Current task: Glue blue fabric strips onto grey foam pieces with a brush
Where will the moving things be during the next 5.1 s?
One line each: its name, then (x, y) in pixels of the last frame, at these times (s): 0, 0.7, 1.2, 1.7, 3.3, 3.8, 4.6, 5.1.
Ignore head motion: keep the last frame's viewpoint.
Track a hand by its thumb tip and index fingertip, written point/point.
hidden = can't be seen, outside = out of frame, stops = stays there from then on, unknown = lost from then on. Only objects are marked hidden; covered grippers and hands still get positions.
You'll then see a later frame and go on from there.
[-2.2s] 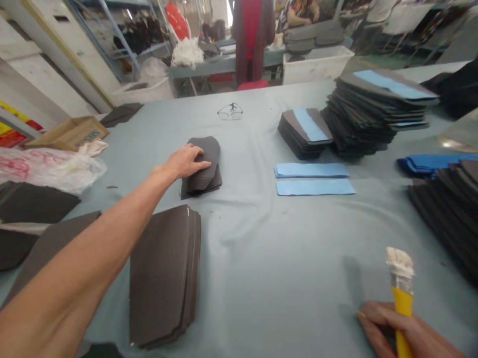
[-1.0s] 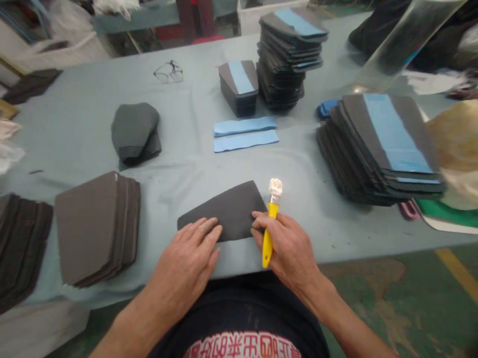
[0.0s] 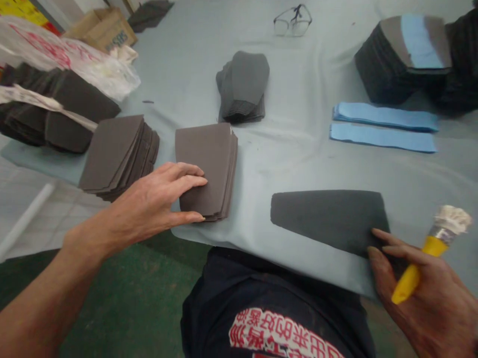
yellow-handled glue brush: (429, 253) (428, 252) (418, 252) outside (423, 220) (330, 181) (278, 178) (265, 190)
grey foam piece: (203, 167) (204, 164) (144, 128) hidden hidden (202, 168) stops
left hand: (204, 214)/(206, 187) (198, 206)/(210, 187) (146, 134)/(146, 136) unknown
right hand: (371, 245)/(380, 248) (370, 243)/(377, 247) (372, 247)/(375, 247) (439, 262)/(458, 273) (349, 213)/(367, 226) (325, 175)/(297, 178) (285, 152)/(274, 180) (267, 166)/(260, 195)

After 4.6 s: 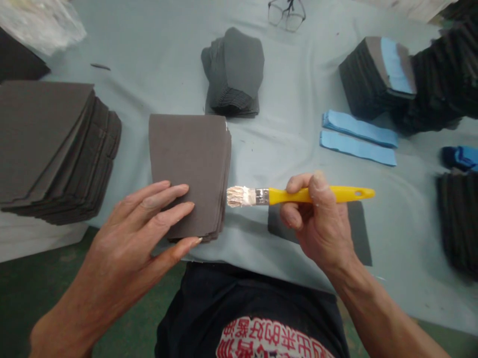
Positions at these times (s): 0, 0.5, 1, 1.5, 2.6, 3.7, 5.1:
yellow-handled glue brush: (297, 196) (285, 211) (286, 181) (275, 153) (309, 111) (343, 220) (161, 140)
left hand: (192, 237)/(193, 210) (195, 234)/(195, 214) (192, 231)/(192, 217) (186, 234)/(190, 220) (192, 228)/(191, 217) (177, 273)/(178, 239) (203, 255)/(184, 221)
right hand: (317, 168)/(286, 194) (293, 184)/(274, 214) (278, 149)/(267, 185) (265, 115)/(259, 164) (293, 62)/(285, 116) (336, 181)/(317, 220) (111, 108)/(157, 154)

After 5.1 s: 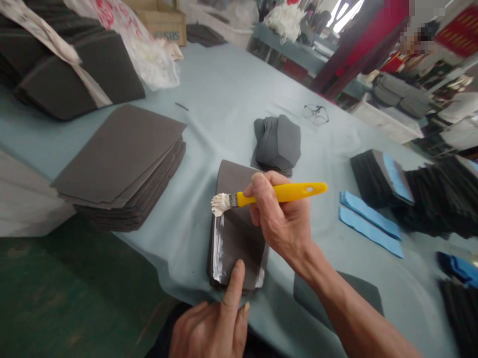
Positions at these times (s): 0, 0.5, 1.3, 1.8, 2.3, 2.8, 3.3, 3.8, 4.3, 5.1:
yellow-handled glue brush: (267, 196) (257, 154) (271, 166) (269, 183) (384, 247) outside outside outside outside outside
grey foam piece: (239, 229) (239, 229) (239, 229) (239, 229) (239, 229) (239, 229) (255, 205) (324, 266) (429, 357) (360, 314)
right hand: (251, 168)/(246, 199) (247, 128)/(246, 159) (256, 139)/(253, 171) (251, 154)/(251, 189) (408, 200)/(338, 230) outside/(472, 346) outside outside outside (408, 338)/(426, 355)

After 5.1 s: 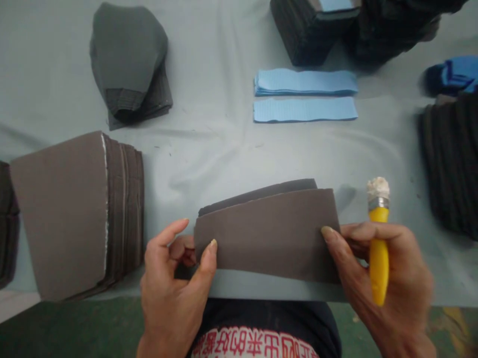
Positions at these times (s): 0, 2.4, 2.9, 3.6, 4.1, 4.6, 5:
yellow-handled glue brush: (379, 239) (357, 215) (352, 210) (320, 200) (317, 198) (322, 196) (267, 207)
grey foam piece: (269, 234) (263, 206) (257, 217) (254, 217) (260, 218) (257, 219) (253, 218)
right hand: (323, 231)/(348, 236) (321, 207)/(335, 216) (320, 205)/(329, 216) (311, 209)/(293, 207) (300, 207)/(293, 206) (309, 205)/(296, 205) (254, 222)/(246, 215)

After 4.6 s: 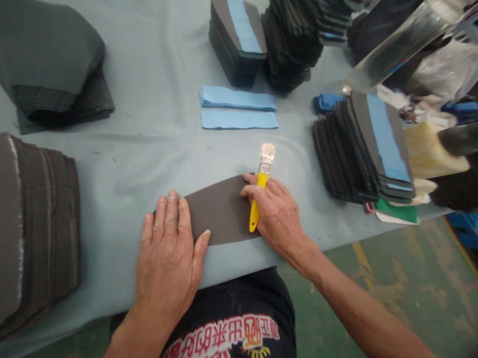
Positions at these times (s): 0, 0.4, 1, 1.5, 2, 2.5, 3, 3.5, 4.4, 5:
yellow-handled glue brush: (260, 187) (220, 202) (261, 187) (261, 187) (263, 189) (294, 207) (203, 229) (199, 215) (196, 218) (334, 181)
left hand: (204, 232)/(187, 199) (202, 231)/(186, 201) (200, 238)/(185, 199) (188, 247)/(154, 205) (241, 228)/(233, 196) (245, 228)/(235, 195) (239, 226)/(239, 198) (239, 228)/(241, 202) (234, 233)/(240, 211) (238, 226)/(231, 195)
right hand: (253, 195)/(244, 196) (210, 217)/(203, 212) (246, 203)/(241, 196) (250, 202)/(243, 194) (249, 205)/(244, 196) (281, 218)/(276, 194) (183, 210)/(187, 238) (181, 201)/(181, 223) (170, 207)/(179, 236) (339, 158)/(317, 181)

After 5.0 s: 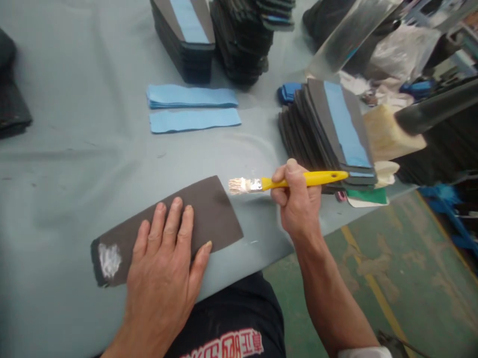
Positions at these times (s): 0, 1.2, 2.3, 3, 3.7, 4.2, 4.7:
yellow-handled glue brush: (288, 182) (298, 178) (289, 172) (264, 138) (248, 113) (224, 117) (210, 98)
light blue fabric strip: (196, 120) (196, 120) (213, 115) (210, 110) (207, 102) (187, 103) (105, 89)
left hand: (200, 243)/(189, 209) (167, 240)/(171, 198) (211, 115)/(210, 119) (209, 112)/(207, 116) (203, 105)/(203, 109) (179, 81)/(176, 85) (37, 35)/(42, 63)
right hand: (286, 157)/(275, 183) (297, 158)/(272, 185) (281, 166)/(275, 168) (249, 133)/(243, 132) (229, 112)/(232, 111) (218, 128)/(210, 125) (189, 118)/(203, 104)

